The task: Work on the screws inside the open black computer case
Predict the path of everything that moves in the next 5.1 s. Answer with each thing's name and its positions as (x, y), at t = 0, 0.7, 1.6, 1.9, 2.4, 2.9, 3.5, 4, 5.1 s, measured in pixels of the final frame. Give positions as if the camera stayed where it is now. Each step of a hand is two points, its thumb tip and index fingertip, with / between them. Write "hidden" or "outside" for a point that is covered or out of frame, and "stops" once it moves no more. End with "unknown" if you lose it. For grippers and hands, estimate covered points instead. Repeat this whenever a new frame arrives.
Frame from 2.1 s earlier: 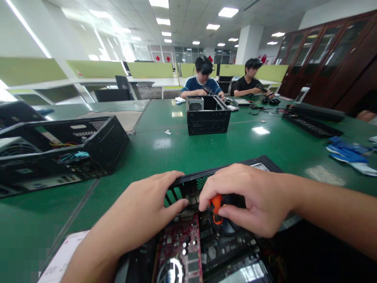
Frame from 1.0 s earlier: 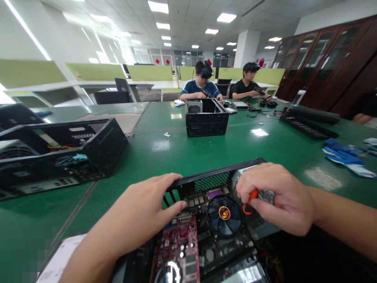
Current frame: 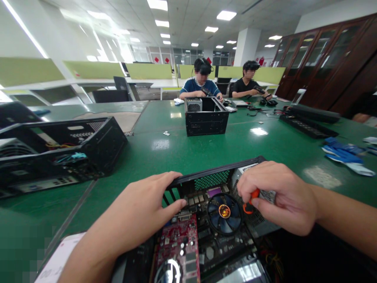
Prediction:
orange and black screwdriver: (251, 203) (251, 204) (233, 210) (234, 218) (224, 184) (221, 183) (220, 180) (227, 211) (250, 202)
right hand: (254, 203)/(252, 213) (234, 218)/(236, 209) (233, 224)/(225, 208) (229, 241)/(227, 218) (229, 186)/(215, 180) (226, 182)/(211, 177) (224, 180)/(206, 172) (231, 221)/(212, 209) (252, 208)/(239, 211)

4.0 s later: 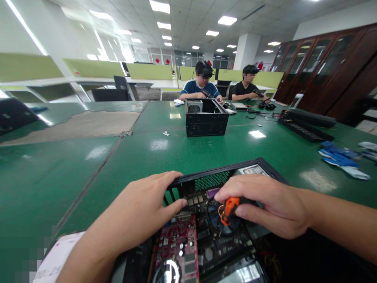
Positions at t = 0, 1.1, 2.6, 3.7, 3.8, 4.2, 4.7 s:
orange and black screwdriver: (229, 211) (252, 202) (251, 208) (236, 219) (236, 213) (233, 206) (209, 200)
right hand: (233, 220)/(214, 208) (253, 208)/(240, 211) (244, 213)/(245, 218) (227, 232)/(228, 218) (226, 227)/(225, 209) (229, 204)/(219, 190) (204, 206)/(183, 195)

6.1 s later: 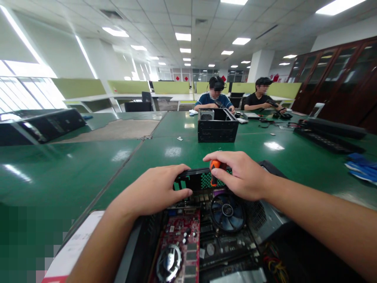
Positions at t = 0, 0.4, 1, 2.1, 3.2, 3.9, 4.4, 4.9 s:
orange and black screwdriver: (215, 174) (215, 171) (218, 169) (247, 190) (245, 188) (226, 186) (224, 191) (222, 192)
right hand: (210, 171)/(198, 166) (211, 168)/(200, 165) (216, 166)/(204, 164) (249, 202)/(252, 205) (236, 190)/(241, 194) (225, 186)/(209, 177) (223, 192)/(208, 185) (219, 196)/(213, 190)

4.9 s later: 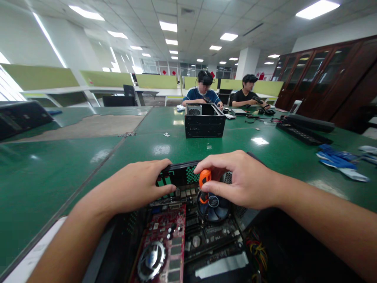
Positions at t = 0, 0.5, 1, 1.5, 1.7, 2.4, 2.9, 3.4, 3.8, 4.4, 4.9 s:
orange and black screwdriver: (204, 186) (204, 166) (205, 165) (205, 166) (205, 167) (224, 175) (228, 177) (228, 179) (227, 177) (228, 177) (226, 184)
right hand: (201, 190)/(195, 184) (207, 165)/(189, 159) (207, 163)/(191, 158) (206, 163)/(191, 158) (201, 165)/(193, 162) (213, 174)/(218, 177) (217, 179)/(228, 178) (216, 180)/(227, 179) (217, 180)/(227, 179) (217, 181)/(227, 179) (223, 193)/(224, 191)

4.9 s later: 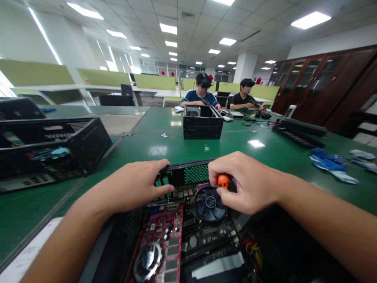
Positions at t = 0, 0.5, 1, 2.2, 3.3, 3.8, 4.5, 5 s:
orange and black screwdriver: (223, 185) (203, 185) (204, 185) (200, 162) (200, 165) (202, 164) (225, 175) (223, 178)
right hand: (221, 193)/(221, 191) (206, 182)/(194, 178) (206, 182)/(194, 179) (200, 159)/(190, 152) (199, 163)/(188, 158) (203, 163)/(193, 158) (222, 177)/(226, 180) (221, 183)/(223, 188)

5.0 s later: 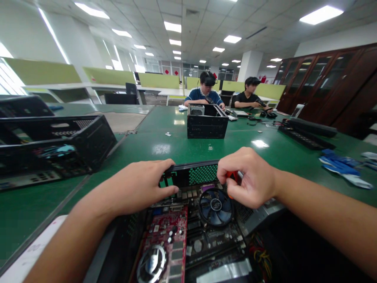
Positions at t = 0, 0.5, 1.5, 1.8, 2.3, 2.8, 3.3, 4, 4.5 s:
orange and black screwdriver: (232, 179) (231, 184) (216, 187) (214, 189) (209, 185) (208, 169) (208, 168) (210, 168) (217, 167)
right hand: (229, 185)/(232, 190) (228, 184)/(227, 192) (205, 188)/(193, 182) (200, 193)/(192, 186) (203, 191)/(197, 184) (204, 170)/(194, 162) (203, 170)/(194, 162) (205, 170)/(197, 164) (219, 169)/(203, 165)

